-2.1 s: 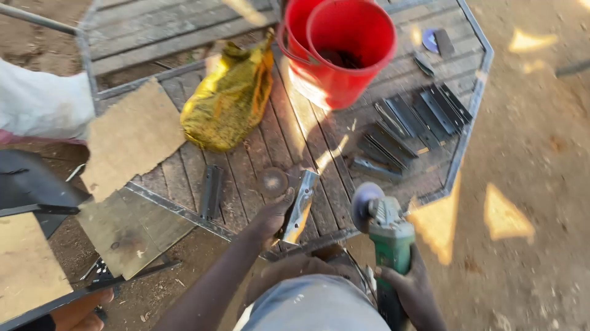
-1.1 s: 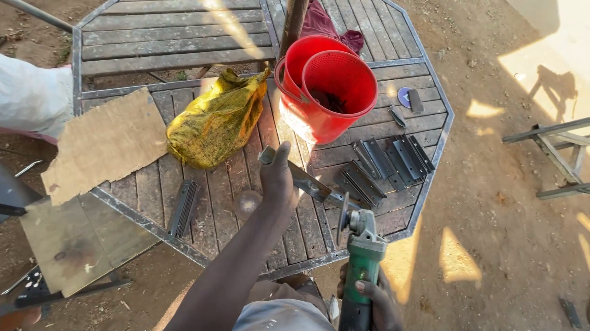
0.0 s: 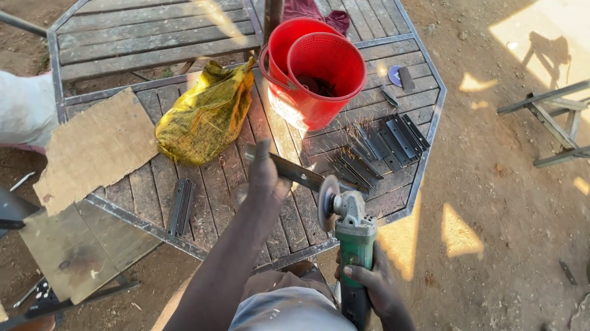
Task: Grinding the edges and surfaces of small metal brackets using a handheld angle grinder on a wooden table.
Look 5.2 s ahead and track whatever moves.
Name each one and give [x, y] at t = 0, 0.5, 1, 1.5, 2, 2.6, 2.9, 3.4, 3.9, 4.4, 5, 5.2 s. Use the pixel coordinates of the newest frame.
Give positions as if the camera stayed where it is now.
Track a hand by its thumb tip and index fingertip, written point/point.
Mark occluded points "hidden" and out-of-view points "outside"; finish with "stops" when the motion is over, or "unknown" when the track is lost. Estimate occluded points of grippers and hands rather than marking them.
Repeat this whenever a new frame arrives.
green angle grinder: [355, 244] [362, 251] [348, 256] [346, 258] [341, 256] [350, 257] [349, 254] [337, 241] [357, 253] [343, 258] [368, 254] [363, 252]
dark metal angle bracket: [286, 168] [263, 163] [280, 169] [283, 168] [280, 172] [276, 162] [279, 160] [277, 176] [270, 155] [272, 153] [271, 231] [269, 235]
left hand: [269, 135]/[270, 150] [237, 121]/[244, 127] [251, 139]/[262, 142] [256, 129]/[266, 137] [261, 132]/[267, 139] [248, 124]/[260, 133] [251, 124]/[258, 133] [252, 144]/[260, 149] [239, 122]/[250, 124] [246, 112]/[253, 121] [267, 192]/[264, 199] [264, 209]/[263, 207]
right hand: [346, 270]/[349, 245] [348, 273]/[358, 248] [339, 283]/[344, 249] [338, 287]/[343, 248] [331, 287]/[340, 243] [338, 286]/[346, 245] [339, 282]/[344, 243] [329, 267]/[352, 234] [347, 279]/[352, 243] [337, 284]/[340, 243] [356, 265]/[366, 248] [351, 265]/[362, 247]

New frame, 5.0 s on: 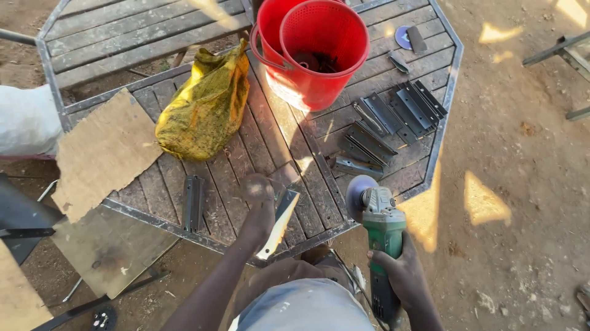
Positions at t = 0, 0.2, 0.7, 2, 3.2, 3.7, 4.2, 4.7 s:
green angle grinder: [383, 239] [377, 238] [373, 238] [367, 241] [376, 228] [404, 236] [423, 269] [405, 234]
dark metal angle bracket: [279, 223] [279, 226] [288, 231] [298, 237] [196, 201] [199, 198] hidden hidden
paint-stained metal angle bracket: [359, 167] [359, 167] [359, 167] [359, 167] [359, 167] [359, 167] [360, 170] [322, 215]
left hand: [271, 184]/[271, 190] [271, 201]/[271, 198] [288, 225]/[296, 214] [305, 232]/[300, 245] [190, 199]/[191, 198] [310, 180]/[308, 178] [360, 178]/[358, 170] [322, 200]/[322, 202]
right hand: [371, 252]/[381, 233] [365, 252]/[377, 231] [361, 256]/[374, 235] [361, 265]/[372, 237] [366, 243]/[378, 234] [391, 244]/[402, 236] [411, 279]/[420, 272] [394, 243]/[406, 229]

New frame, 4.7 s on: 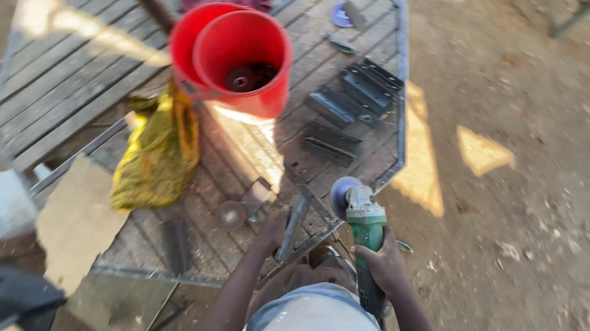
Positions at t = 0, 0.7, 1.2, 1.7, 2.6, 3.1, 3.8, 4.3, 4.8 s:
green angle grinder: [367, 234] [325, 257] [329, 268] [327, 272] [330, 279] [324, 274] [327, 275] [341, 268] [364, 239]
paint-stained metal angle bracket: [293, 227] [269, 248] [275, 264] [263, 260] [260, 253] [257, 256] [258, 253] [247, 243] [257, 205]
left hand: [288, 213]/[291, 213] [261, 221]/[259, 244] [268, 232]/[265, 256] [257, 243]/[257, 261] [256, 260]/[263, 246] [256, 259]/[260, 244] [255, 257]/[261, 242] [244, 243]/[253, 236] [254, 192]/[236, 212]
right hand: [355, 248]/[369, 227] [316, 284]/[331, 257] [321, 296]/[335, 269] [318, 299]/[332, 267] [320, 308]/[337, 286] [316, 304]/[333, 278] [319, 304]/[335, 278] [329, 294]/[342, 259] [361, 267]/[367, 237]

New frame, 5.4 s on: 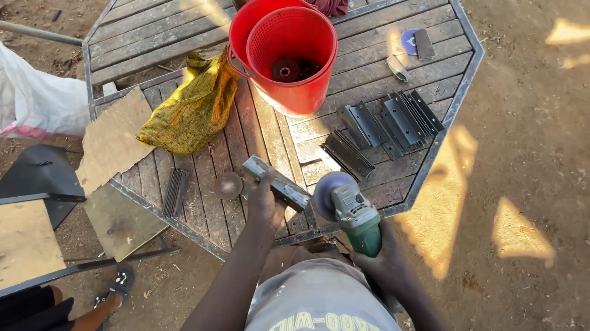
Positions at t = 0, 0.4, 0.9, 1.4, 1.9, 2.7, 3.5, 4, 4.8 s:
green angle grinder: [362, 230] [364, 221] [353, 213] [371, 211] [374, 202] [369, 197] [363, 204] [374, 210] [389, 177]
paint-stained metal angle bracket: [277, 183] [270, 178] [268, 177] [282, 173] [280, 169] [285, 156] [283, 155] [286, 163] [283, 110]
left hand: [272, 169]/[267, 165] [263, 165]/[259, 159] [260, 161]/[262, 165] [276, 155]/[272, 160] [270, 152]/[271, 151] [276, 139]/[279, 142] [275, 137]/[277, 138] [275, 146]/[273, 146] [262, 80]/[250, 87]
right hand: [353, 255]/[365, 227] [355, 244]/[365, 214] [349, 237]/[355, 204] [363, 236]/[371, 197] [368, 225]/[378, 194] [360, 222]/[373, 195] [358, 230]/[366, 198] [367, 234]/[376, 200] [370, 197]/[381, 171]

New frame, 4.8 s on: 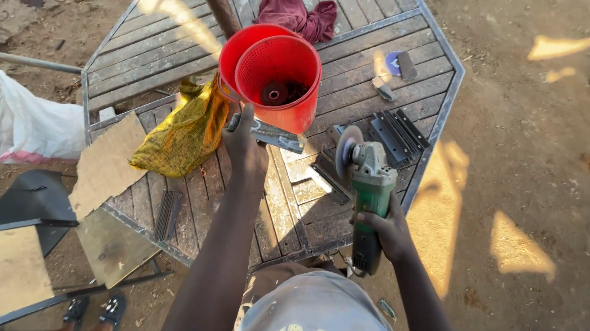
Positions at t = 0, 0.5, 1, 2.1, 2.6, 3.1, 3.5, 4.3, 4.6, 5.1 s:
green angle grinder: [372, 196] [366, 196] [364, 198] [365, 198] [347, 205] [346, 203] [345, 206] [354, 211] [355, 205] [375, 212]
paint-stained metal angle bracket: [268, 133] [311, 108] [307, 116] [287, 111] [283, 119] [276, 131] [273, 123] [281, 117] [277, 128] [264, 189]
left hand: [246, 106]/[236, 112] [300, 79]/[277, 68] [299, 85]/[276, 79] [271, 84]/[262, 70] [232, 92]/[258, 86] [233, 101]/[247, 100] [226, 99]/[244, 95] [234, 85]/[254, 83] [226, 96]/[245, 95] [265, 158]/[271, 175]
right hand: [353, 217]/[364, 190] [365, 210]/[348, 194] [363, 213]/[349, 198] [358, 218]/[351, 202] [340, 228]/[336, 207] [337, 227]/[339, 202] [338, 231]/[336, 208] [354, 230]/[338, 210] [347, 227]/[347, 202] [365, 223]/[369, 203]

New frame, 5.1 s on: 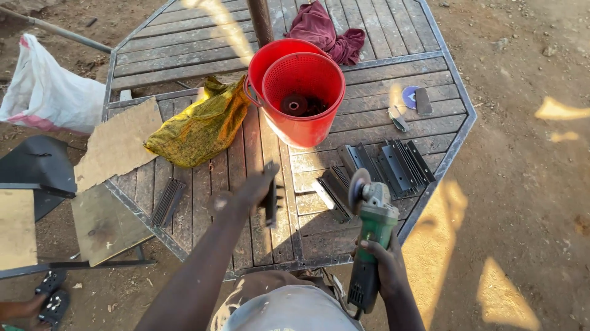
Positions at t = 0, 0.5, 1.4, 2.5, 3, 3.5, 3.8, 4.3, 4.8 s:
green angle grinder: [374, 235] [374, 241] [359, 245] [366, 263] [370, 269] [377, 269] [379, 264] [334, 243] [295, 240]
paint-stained metal angle bracket: [270, 195] [270, 228] [281, 223] [299, 233] [304, 247] [289, 236] [230, 251] [153, 211] [153, 195]
left hand: [277, 165]/[279, 182] [286, 197]/[272, 225] [287, 200]/[278, 215] [299, 223]/[281, 234] [306, 235]/[289, 243] [285, 239]/[282, 244] [231, 261]/[233, 254] [161, 218]/[149, 223] [142, 193]/[145, 198]
right hand: [363, 245]/[369, 226] [361, 250]/[370, 233] [346, 258]/[360, 238] [356, 281]/[370, 262] [361, 287]/[374, 265] [365, 285]/[378, 275] [365, 279]/[380, 271] [318, 253]/[333, 245] [278, 248]/[298, 246]

